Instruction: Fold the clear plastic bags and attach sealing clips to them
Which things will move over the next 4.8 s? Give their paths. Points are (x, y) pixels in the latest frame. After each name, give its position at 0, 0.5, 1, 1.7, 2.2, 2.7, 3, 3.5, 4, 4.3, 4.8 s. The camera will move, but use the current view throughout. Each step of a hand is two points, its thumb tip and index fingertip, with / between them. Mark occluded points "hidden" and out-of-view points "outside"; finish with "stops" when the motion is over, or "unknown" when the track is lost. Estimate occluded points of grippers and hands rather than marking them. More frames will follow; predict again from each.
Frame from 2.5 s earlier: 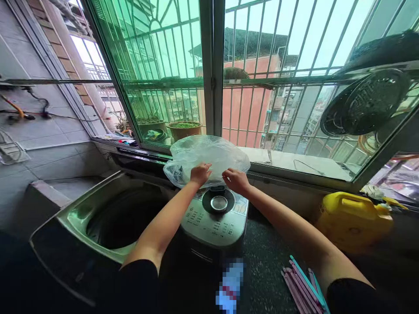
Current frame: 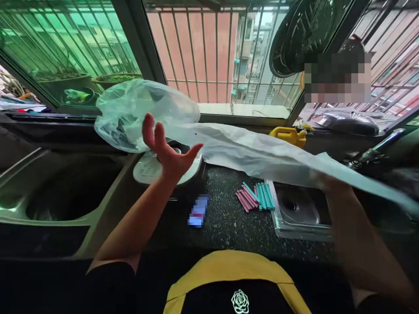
translucent white plastic bag: (248, 175) (296, 210) (273, 211) (270, 219) (232, 215) (194, 244) (216, 246) (235, 231) (236, 221) (229, 233) (218, 230)
left hand: (198, 144)/(171, 124) (256, 206)/(252, 191) (244, 205)/(243, 209) (270, 183)/(263, 183) (216, 187)/(214, 196) (131, 251)/(136, 258) (149, 267)/(154, 276) (191, 228)/(173, 219) (216, 212)/(214, 220) (217, 218)/(213, 210) (173, 233)/(175, 231)

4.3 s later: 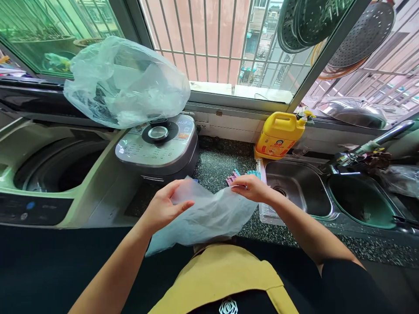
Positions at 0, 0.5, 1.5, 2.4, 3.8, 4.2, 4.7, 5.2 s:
translucent white plastic bag: (206, 216) (196, 212) (240, 215) (228, 253) (255, 263) (215, 243) (227, 285) (222, 266)
left hand: (193, 200)/(192, 193) (147, 212)/(151, 210) (248, 241)/(253, 237) (217, 269)/(228, 267) (234, 217)/(217, 221) (200, 235)/(195, 244) (192, 251)/(187, 257) (238, 218)/(222, 222)
right hand: (231, 189)/(232, 193) (242, 198)/(245, 202) (248, 244)/(248, 243) (239, 212)/(235, 212) (302, 187)/(293, 179) (261, 208)/(259, 204) (260, 226)/(254, 206) (243, 226)/(243, 231)

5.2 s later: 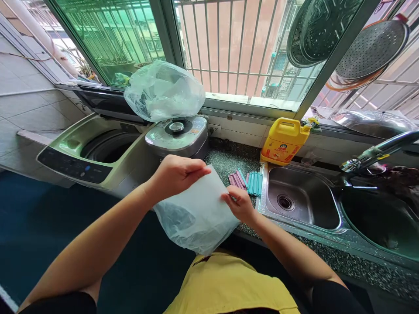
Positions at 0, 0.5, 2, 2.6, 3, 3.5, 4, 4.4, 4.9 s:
translucent white plastic bag: (198, 212) (191, 216) (231, 208) (225, 205) (222, 197) (214, 189) (218, 186) (217, 188) (222, 188)
left hand: (210, 171)/(202, 178) (200, 167)/(190, 176) (231, 203)/(227, 200) (209, 206)/(204, 211) (201, 192)/(199, 191) (199, 183)/(193, 180) (195, 186)/(191, 181) (194, 190)/(192, 185) (209, 186)/(216, 180)
right hand: (223, 194)/(225, 203) (242, 248)/(247, 257) (235, 179)/(241, 186) (239, 170)/(244, 174) (237, 167)/(241, 170) (227, 164)/(233, 169) (231, 162)/(236, 168) stops

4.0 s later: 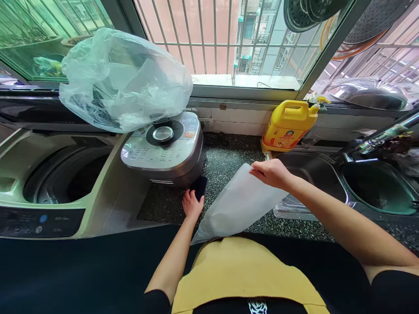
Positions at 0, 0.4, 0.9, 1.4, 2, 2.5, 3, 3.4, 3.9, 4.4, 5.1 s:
translucent white plastic bag: (240, 201) (240, 203) (246, 203) (259, 200) (265, 198) (261, 196) (274, 220) (274, 234) (257, 220) (249, 205) (248, 247)
left hand: (201, 196)/(194, 191) (202, 201)/(197, 195) (228, 202)/(229, 188) (234, 219)/(229, 222) (209, 223)/(209, 221) (204, 228)/(206, 230) (211, 241)/(202, 237) (268, 206)/(259, 207) (240, 212)/(233, 210) (235, 228)/(231, 226) (221, 240)/(208, 220)
right hand: (249, 169)/(255, 172) (249, 170)/(255, 174) (254, 170)/(258, 172) (276, 161)/(278, 164) (304, 149)/(310, 154) (311, 152)/(315, 158) (299, 172)/(300, 175) (280, 197)/(275, 187) (280, 204)/(277, 207) (286, 207)/(268, 201) (278, 239)/(276, 239)

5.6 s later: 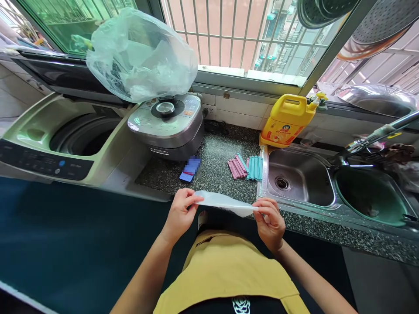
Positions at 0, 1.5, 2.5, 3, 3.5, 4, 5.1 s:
translucent white plastic bag: (224, 203) (224, 188) (222, 175) (228, 175) (229, 177) (219, 169) (228, 173)
left hand: (194, 201)/(203, 200) (202, 173)/(203, 173) (213, 152)/(210, 160) (221, 169)/(220, 166) (212, 174)/(213, 180) (199, 161)/(205, 157) (220, 158)/(221, 163)
right hand: (255, 209)/(254, 213) (245, 168)/(245, 174) (250, 181)/(250, 188) (236, 166)/(238, 176) (247, 171)/(247, 171) (241, 161)/(242, 166) (236, 166)/(236, 157)

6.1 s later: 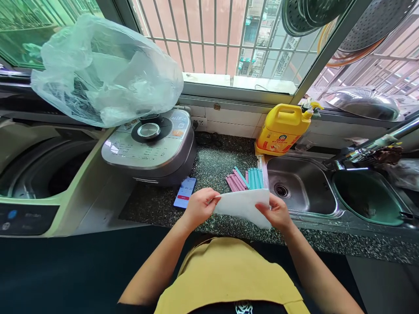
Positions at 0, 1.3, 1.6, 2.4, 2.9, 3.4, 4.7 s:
translucent white plastic bag: (244, 205) (239, 193) (229, 188) (230, 194) (232, 192) (234, 183) (236, 183)
left hand: (221, 196)/(222, 202) (226, 188)/(226, 178) (220, 173)/(220, 179) (206, 189)/(209, 191) (217, 190)/(217, 195) (211, 181)/(211, 187) (231, 173)/(232, 169)
right hand: (254, 203)/(253, 203) (242, 196)/(240, 193) (248, 201)/(249, 183) (250, 201)/(245, 197) (257, 191)/(259, 176) (248, 178)/(246, 177) (237, 196)/(233, 185)

